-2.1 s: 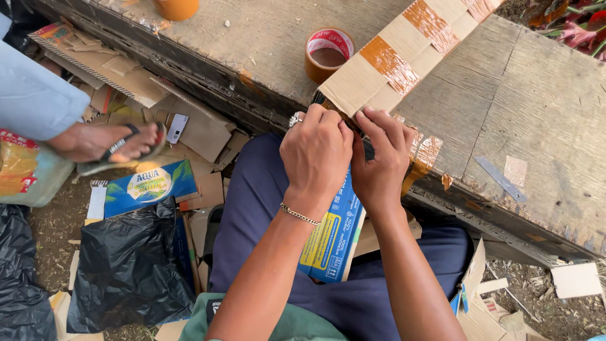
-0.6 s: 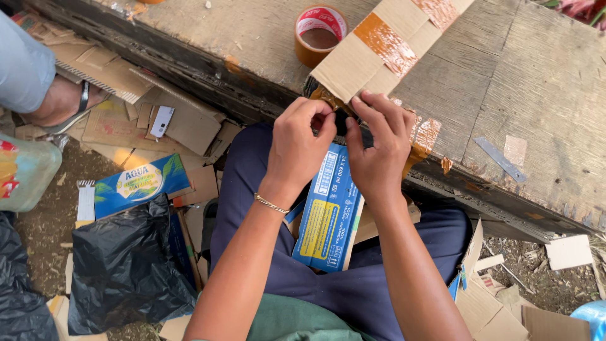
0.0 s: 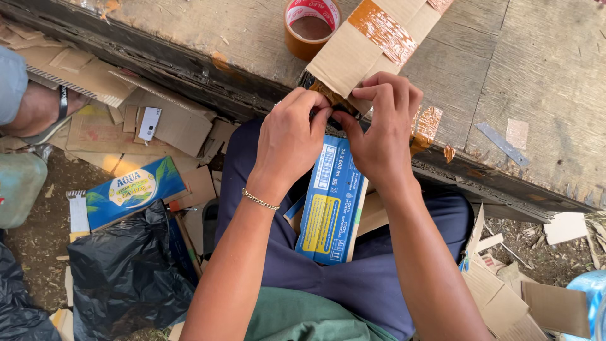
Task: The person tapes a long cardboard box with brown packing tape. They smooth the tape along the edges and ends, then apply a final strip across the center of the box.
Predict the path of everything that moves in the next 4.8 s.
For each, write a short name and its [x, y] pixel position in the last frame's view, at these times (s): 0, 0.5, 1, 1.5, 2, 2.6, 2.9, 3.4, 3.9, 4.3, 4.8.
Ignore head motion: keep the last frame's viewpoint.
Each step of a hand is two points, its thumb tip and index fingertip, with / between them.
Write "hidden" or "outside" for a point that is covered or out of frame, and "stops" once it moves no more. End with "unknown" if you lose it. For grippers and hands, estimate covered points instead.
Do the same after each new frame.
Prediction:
left hand: [328, 109]/[324, 107] [326, 110]/[318, 106] [326, 119]/[320, 109] [334, 116]/[323, 108] [328, 108]/[323, 101] [318, 106]/[309, 106] [318, 108]/[313, 107] [318, 107]/[310, 106] [305, 116]/[299, 114] [333, 121]/[321, 117] [322, 115]/[315, 113]

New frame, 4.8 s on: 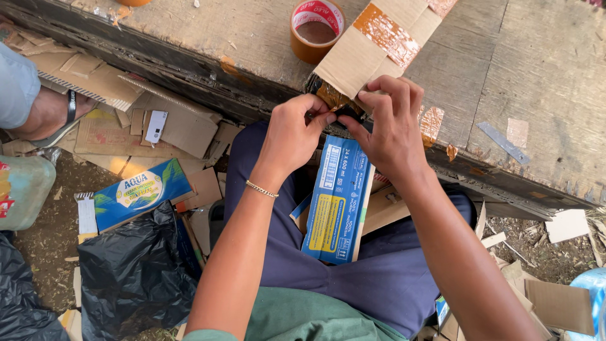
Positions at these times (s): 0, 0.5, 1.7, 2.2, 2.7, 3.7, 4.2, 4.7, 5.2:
long taped cardboard box: [383, 41] [387, 42] [387, 44] [388, 41] [387, 42] [392, 46] [398, 44] [449, 49] [454, 59]
left hand: [333, 117]/[325, 115] [326, 116]/[317, 115] [328, 115]/[320, 116] [325, 118]/[320, 112] [325, 117]/[321, 113] [323, 132]/[322, 121] [329, 124]/[330, 110] [410, 167]/[404, 161] [414, 189]/[411, 187]
right hand: [344, 120]/[364, 95] [347, 125]/[365, 96] [343, 117]/[368, 94] [352, 132]/[367, 97] [328, 118]/[370, 92] [335, 112]/[372, 96] [337, 115]/[377, 100] [401, 153]/[447, 130] [417, 148]/[397, 161]

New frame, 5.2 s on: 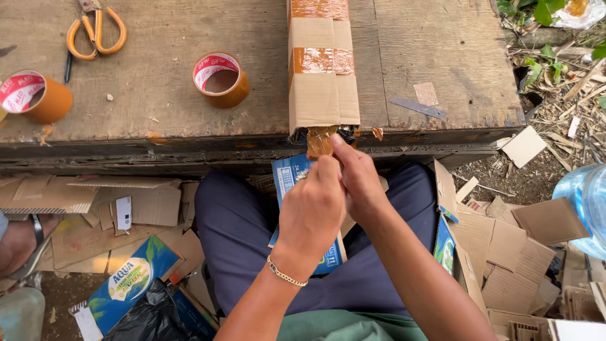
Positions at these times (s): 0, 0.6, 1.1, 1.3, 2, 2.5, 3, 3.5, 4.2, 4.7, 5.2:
long taped cardboard box: [322, 55] [323, 56] [318, 53] [314, 52] [325, 38] [321, 37] [318, 40] [315, 44] [308, 49] [309, 47] [310, 43]
left hand: [338, 174]/[331, 174] [309, 152]/[313, 161] [311, 159]/[309, 176] [307, 155]/[306, 173] [337, 135]/[306, 62] [333, 131]/[314, 63] [324, 154]/[313, 69] [322, 133]/[316, 76] [318, 148]/[332, 90] [314, 135]/[335, 87] [315, 137]/[336, 89]
right hand: [336, 136]/[326, 154] [335, 157]/[330, 163] [336, 172]/[347, 171] [315, 162]/[318, 141] [328, 164]/[324, 146] [328, 162]/[321, 141] [324, 162]/[320, 143] [326, 166]/[317, 143] [325, 163]/[315, 141] [328, 171]/[315, 147] [326, 158]/[319, 142]

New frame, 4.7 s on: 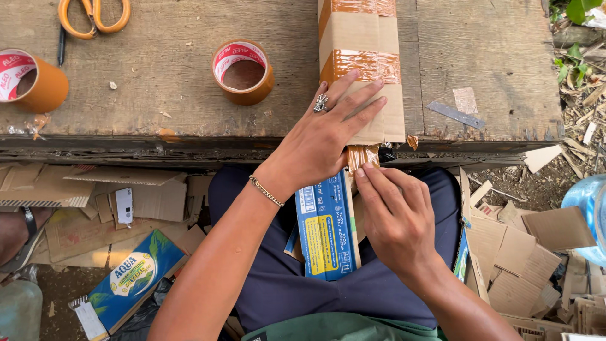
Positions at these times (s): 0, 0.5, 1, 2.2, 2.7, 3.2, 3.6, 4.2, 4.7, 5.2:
long taped cardboard box: [360, 53] [362, 49] [359, 25] [383, 30] [392, 23] [394, 28] [388, 31] [383, 27] [387, 24] [383, 27]
left hand: [350, 148]/[384, 100] [352, 151]/[384, 102] [376, 163]/[380, 105] [386, 155]/[376, 147] [386, 159]/[380, 150] [384, 165]/[383, 153] [380, 166]/[379, 153] [378, 157]/[377, 148] [381, 124]/[375, 124] [373, 127]/[357, 92]
right hand: [370, 194]/[360, 169] [370, 181]/[366, 165] [372, 119]/[375, 126] [403, 136]/[398, 144] [417, 133]/[412, 107] [390, 148]/[371, 140] [389, 156]/[378, 143] [383, 137]/[379, 133] [390, 125]/[389, 130] [382, 125]/[386, 130]

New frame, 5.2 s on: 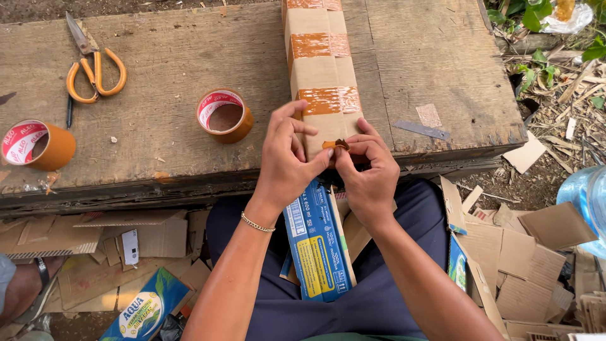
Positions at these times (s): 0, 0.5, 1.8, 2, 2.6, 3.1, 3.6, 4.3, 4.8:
left hand: [328, 151]/[308, 122] [323, 146]/[298, 101] [310, 103]/[301, 106] [310, 111]/[298, 96] [331, 157]/[328, 151] [334, 158]/[333, 153] [326, 153]/[325, 153] [321, 152]/[319, 157] [329, 168]/[318, 123]
right hand: [339, 148]/[344, 152] [335, 132]/[350, 112] [358, 115]/[354, 113] [359, 116]/[354, 113] [350, 165]/[337, 140] [340, 170]/[338, 156] [345, 157]/[351, 157] [342, 157]/[346, 156] [346, 163]/[351, 129]

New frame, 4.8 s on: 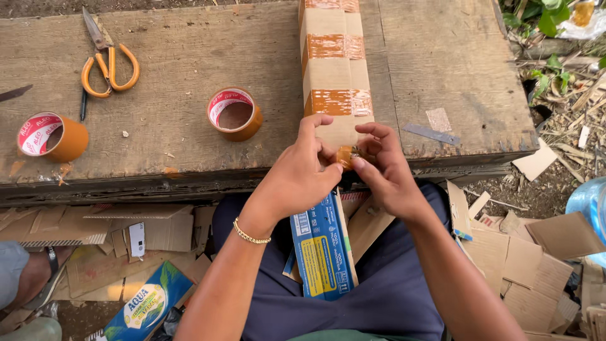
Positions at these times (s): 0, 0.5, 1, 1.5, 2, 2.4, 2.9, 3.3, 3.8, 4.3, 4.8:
left hand: [336, 167]/[328, 123] [340, 161]/[319, 125] [336, 165]/[308, 131] [327, 155]/[307, 133] [333, 158]/[312, 129] [334, 140]/[305, 127] [332, 134]/[302, 119] [326, 133]/[303, 115] [330, 137]/[307, 115] [313, 136]/[304, 122] [243, 131]/[242, 92]
right hand: [353, 164]/[359, 130] [346, 165]/[368, 124] [348, 166]/[383, 127] [340, 158]/[348, 131] [340, 144]/[358, 133] [339, 144]/[356, 136] [347, 140]/[359, 134] [348, 139]/[359, 132] [358, 130]/[389, 109] [372, 86]/[350, 83] [324, 90]/[319, 94]

